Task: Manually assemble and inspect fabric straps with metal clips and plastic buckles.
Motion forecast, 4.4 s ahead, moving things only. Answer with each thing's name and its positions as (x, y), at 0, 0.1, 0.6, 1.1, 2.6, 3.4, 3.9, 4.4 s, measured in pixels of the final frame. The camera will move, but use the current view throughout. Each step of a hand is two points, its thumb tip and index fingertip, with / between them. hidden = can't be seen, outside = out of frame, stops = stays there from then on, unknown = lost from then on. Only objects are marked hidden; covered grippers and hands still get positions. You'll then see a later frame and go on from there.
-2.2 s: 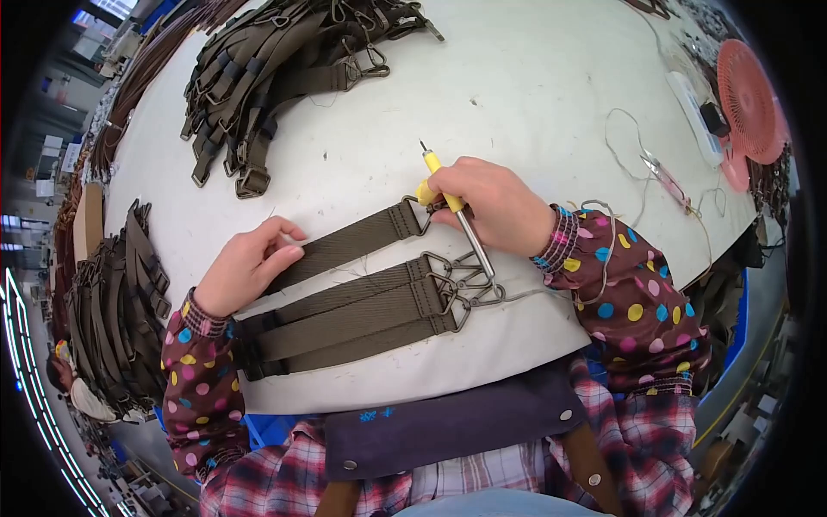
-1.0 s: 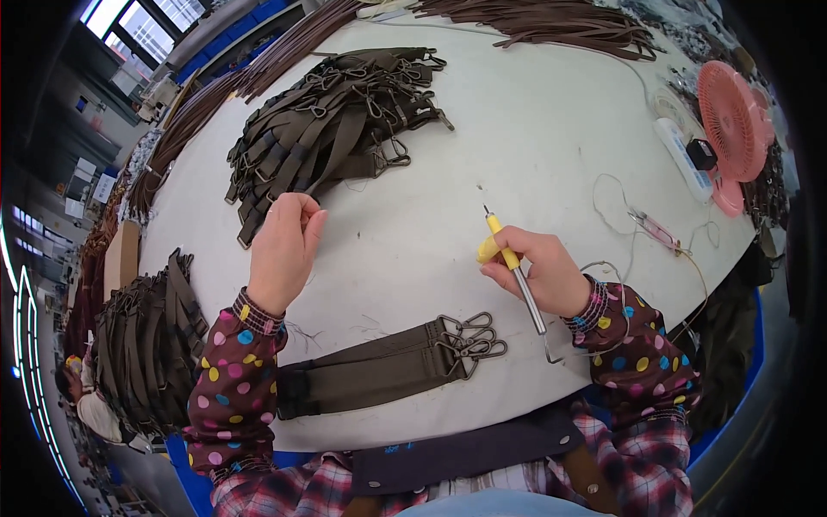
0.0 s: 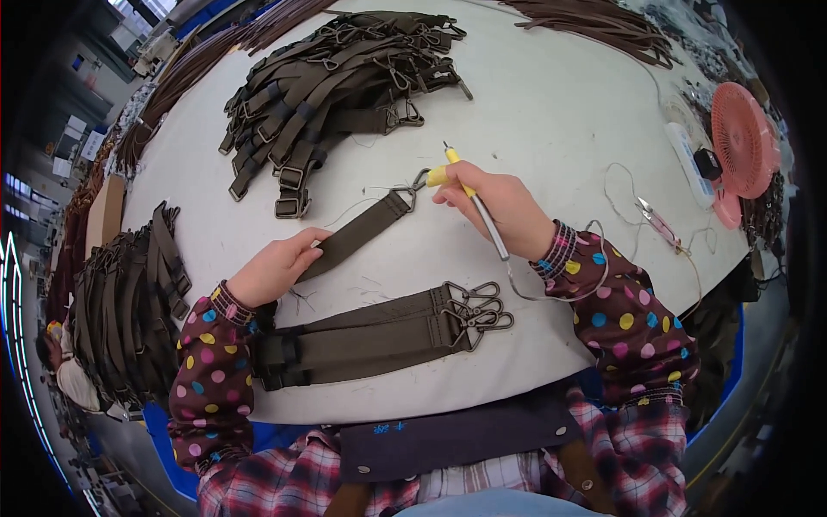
yellow and silver soldering iron: (476, 200) (455, 204) (499, 225) (514, 206) (490, 215) (488, 214) (492, 210) (486, 215)
olive strap with metal clip: (339, 246) (348, 260) (385, 256) (388, 257) (381, 266) (376, 269) stops
left hand: (320, 251)/(326, 240) (331, 261)/(336, 251) (428, 266)/(425, 235) (434, 251)/(424, 243) (429, 242)/(418, 240) (423, 261)/(418, 249) (385, 273)/(386, 260) (426, 260)/(427, 247)
right hand: (446, 199)/(445, 187) (429, 206)/(427, 191) (476, 215)/(469, 202) (472, 219)/(463, 205) (448, 233)/(469, 227) (444, 236)/(462, 228) (448, 228)/(462, 227) (445, 236)/(459, 230)

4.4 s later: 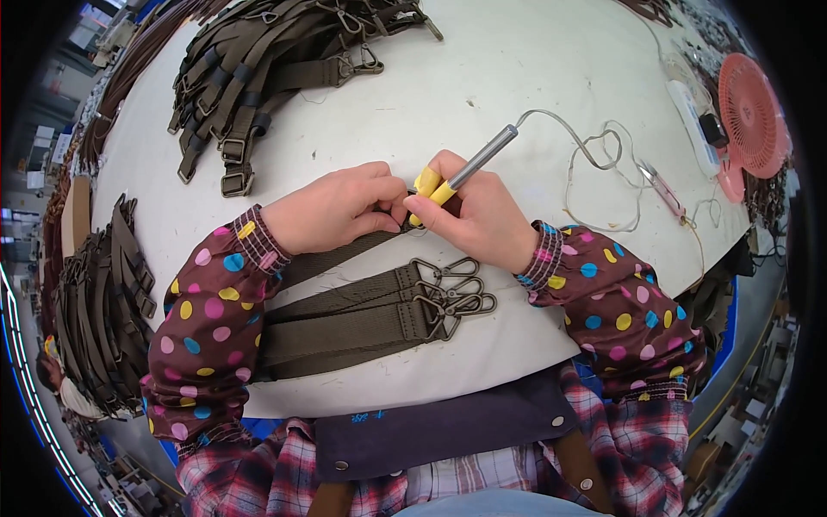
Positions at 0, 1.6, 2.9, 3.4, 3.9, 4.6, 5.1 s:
yellow and silver soldering iron: (461, 176) (459, 174) (461, 155) (453, 157) (445, 161) (463, 196) (462, 209)
left hand: (392, 231)/(393, 216) (391, 217)/(388, 208) (378, 193)/(366, 192) (379, 209)/(370, 205) (378, 205)/(369, 204) (326, 186)/(311, 171) (375, 215)/(361, 200)
right hand: (411, 203)/(429, 195) (411, 202)/(428, 192) (405, 174)/(430, 168) (403, 179)/(425, 172) (397, 182)/(422, 172) (433, 196)/(430, 168) (438, 211)/(432, 191)

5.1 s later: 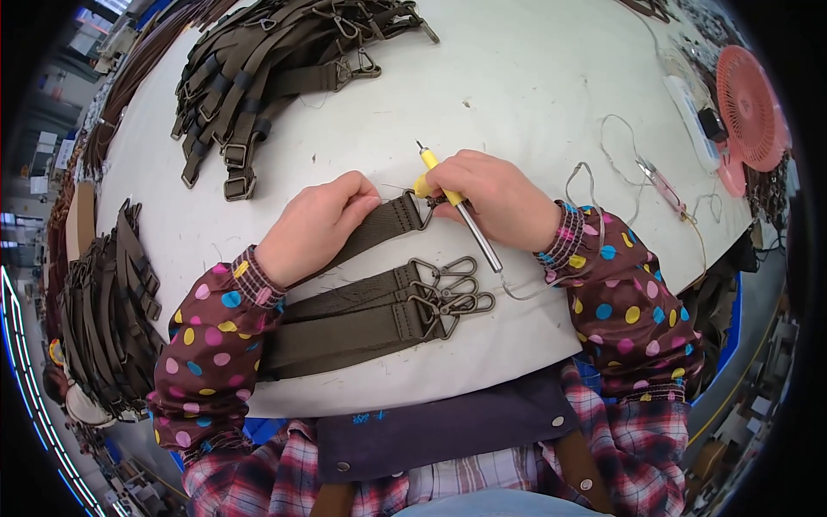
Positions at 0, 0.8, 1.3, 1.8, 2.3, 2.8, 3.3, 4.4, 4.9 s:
yellow and silver soldering iron: (461, 209) (460, 203) (464, 171) (461, 176) (458, 179) (468, 172) (466, 173) (460, 163) (457, 163)
olive strap with metal clip: (336, 251) (324, 229) (323, 229) (322, 229) (321, 229) (332, 231) stops
left hand: (376, 217)/(363, 202) (337, 262)/(336, 243) (386, 230)/(377, 223) (385, 228)/(375, 224) (383, 231)/(375, 225) (394, 220)/(396, 206) (400, 212)/(400, 201) (391, 188)/(384, 186) (391, 188)/(384, 185)
right hand: (438, 212)/(432, 192) (436, 195)/(431, 176) (411, 204)/(426, 190) (412, 206)/(428, 191) (411, 207)/(427, 192) (418, 201)/(437, 186) (417, 202)/(439, 187) (409, 184)/(430, 171) (407, 184)/(428, 170)

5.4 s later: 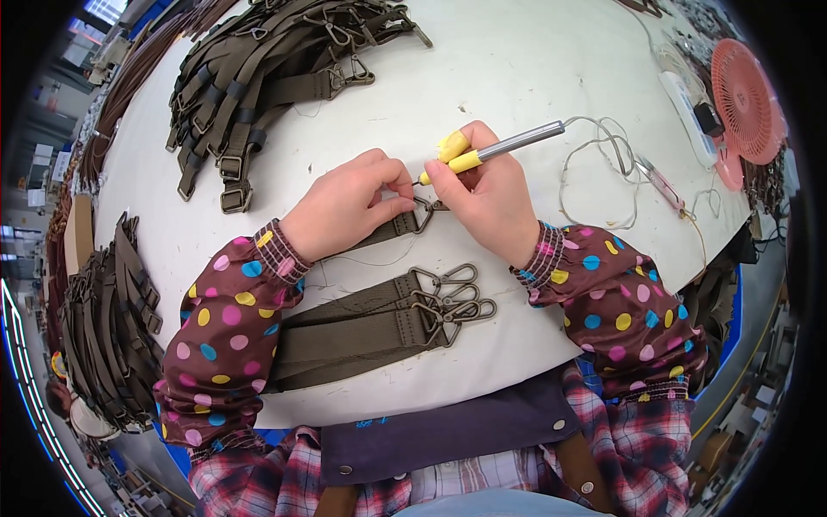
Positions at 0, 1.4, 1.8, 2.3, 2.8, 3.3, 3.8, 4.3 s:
yellow and silver soldering iron: (487, 154) (460, 169) (459, 209) (461, 230) (473, 287) (469, 281) (479, 187) (387, 194)
olive strap with metal clip: (336, 240) (331, 242) (329, 236) (317, 254) (334, 314) (342, 301) stops
olive strap with metal clip: hidden hidden hidden hidden (258, 89) (258, 82) (295, 238) (307, 257)
left hand: (405, 207)/(398, 194) (380, 189)/(370, 186) (390, 226)/(373, 199) (240, 265)/(237, 254) (279, 256)/(273, 234) (248, 107)/(250, 88) (282, 259)/(292, 221) (307, 265)/(358, 239)
right hand: (425, 167)/(447, 159) (410, 188)/(429, 175) (443, 209)/(434, 185) (436, 245)/(429, 215) (457, 300)/(449, 277) (449, 303)/(447, 274) (441, 191)/(438, 176) (365, 232)/(362, 190)

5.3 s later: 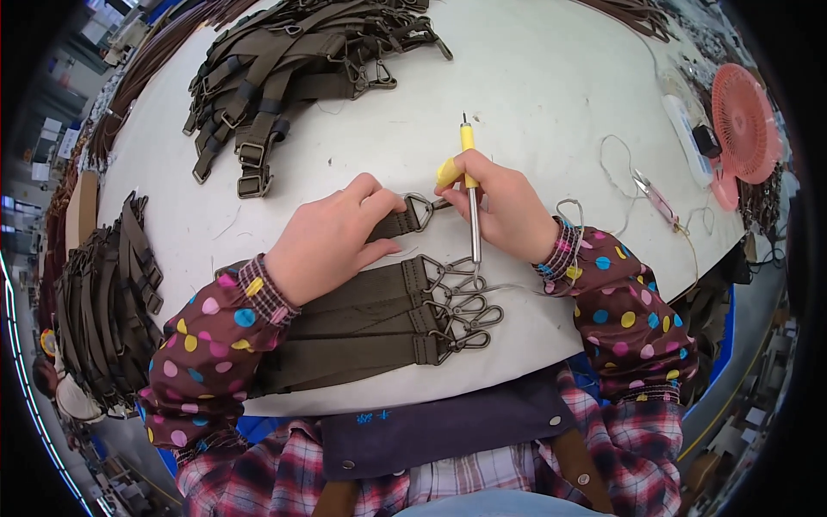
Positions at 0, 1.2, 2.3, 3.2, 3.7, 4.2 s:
left hand: (389, 242)/(391, 213) (402, 215)/(389, 209) stops
right hand: (447, 201)/(448, 181) (420, 203)/(442, 195) (418, 201)/(445, 191) (415, 200)/(438, 194) stops

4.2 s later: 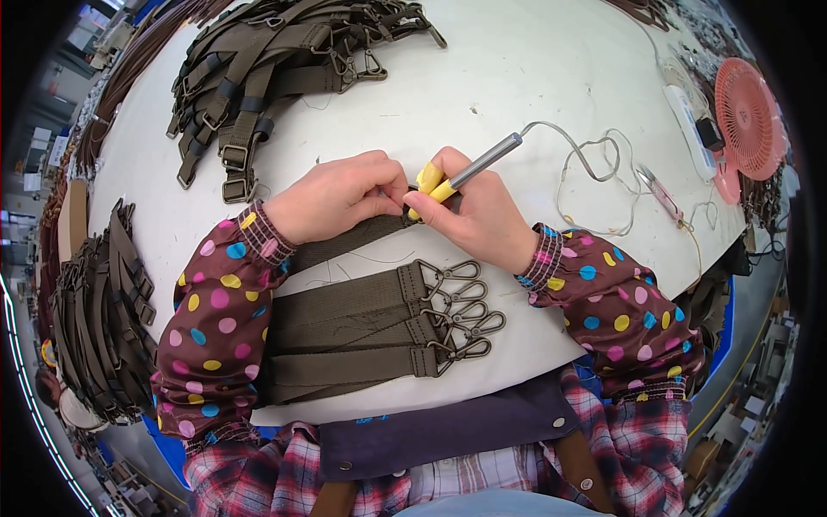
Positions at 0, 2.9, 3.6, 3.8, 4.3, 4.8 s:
yellow and silver soldering iron: (463, 177) (461, 206) (470, 204) (473, 210) (474, 174) (466, 182)
left hand: (396, 212)/(394, 198) (398, 214)/(374, 196) (331, 232)/(341, 221) (343, 253)/(356, 244) (399, 246)/(388, 231) (391, 237)/(379, 231)
right hand: (408, 201)/(434, 191) (439, 214)/(430, 189) (440, 199)/(432, 182) (436, 194)/(433, 178) (418, 206)/(433, 196) (418, 216)/(433, 204)

